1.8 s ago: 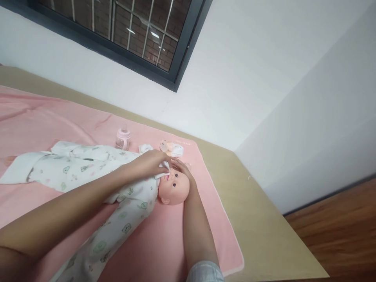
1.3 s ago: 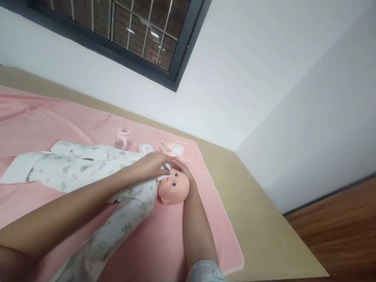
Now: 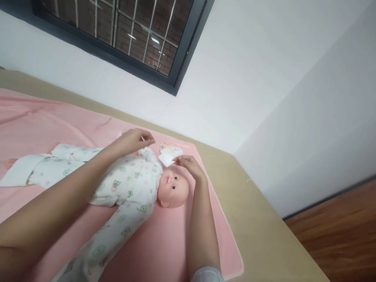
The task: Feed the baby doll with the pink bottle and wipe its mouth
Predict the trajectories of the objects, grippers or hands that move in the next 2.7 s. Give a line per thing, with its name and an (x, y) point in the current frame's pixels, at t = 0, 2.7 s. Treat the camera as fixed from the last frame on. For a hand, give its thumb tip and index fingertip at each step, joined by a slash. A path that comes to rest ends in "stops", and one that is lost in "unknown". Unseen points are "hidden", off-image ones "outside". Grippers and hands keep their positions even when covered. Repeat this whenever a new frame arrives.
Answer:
white folded wipe: (167, 158) (168, 148)
left hand: (156, 143)/(153, 146) (124, 143)/(125, 132)
right hand: (177, 157)/(173, 162) (185, 168)/(192, 162)

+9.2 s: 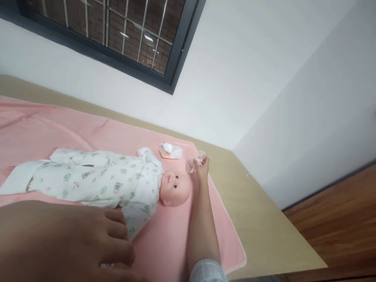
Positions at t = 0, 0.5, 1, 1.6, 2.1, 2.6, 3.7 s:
pink baby bottle: (193, 164) (194, 165) (193, 158) (160, 146) (150, 139) (116, 134) (118, 140)
clear bottle cap: (201, 156) (202, 156) (204, 150) (174, 136) (192, 135) (193, 164) (189, 168)
right hand: (195, 161)/(202, 156) (195, 160)/(204, 153) (196, 153)/(205, 148) (159, 148)/(174, 129) (181, 140)/(195, 128) (190, 163)/(198, 158) (194, 164)/(198, 162)

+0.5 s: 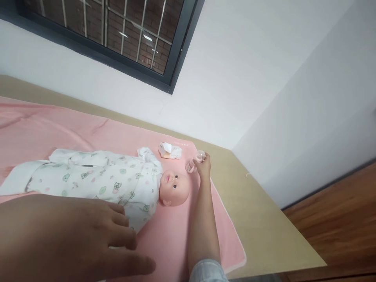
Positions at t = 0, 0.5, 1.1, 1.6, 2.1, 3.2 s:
pink baby bottle: (193, 164) (192, 157) (159, 145) (149, 139) (116, 134) (118, 140)
clear bottle cap: (201, 156) (203, 150) (173, 136) (191, 135) (193, 163) (188, 168)
right hand: (195, 160)/(203, 153) (196, 153)/(205, 148) (158, 147)/(173, 129) (180, 139)/(195, 127) (190, 163)/(197, 158) (193, 163)/(197, 161)

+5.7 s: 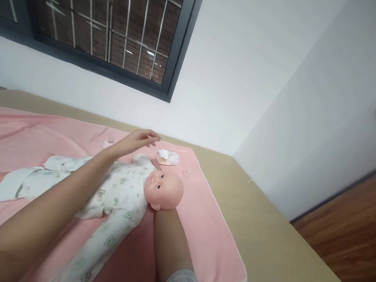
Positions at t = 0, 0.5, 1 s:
left hand: (158, 140)/(159, 141) (116, 149)/(112, 133) unknown

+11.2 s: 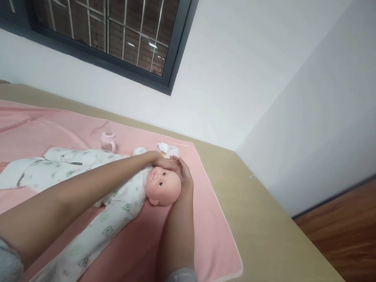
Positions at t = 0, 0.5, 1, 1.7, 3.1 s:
white folded wipe: (163, 147) (163, 147) (163, 147) (163, 147) (149, 178)
right hand: (178, 159)/(173, 158) (180, 157)/(175, 155) (171, 158)/(169, 155) (173, 154)/(169, 152) (172, 163)/(167, 159)

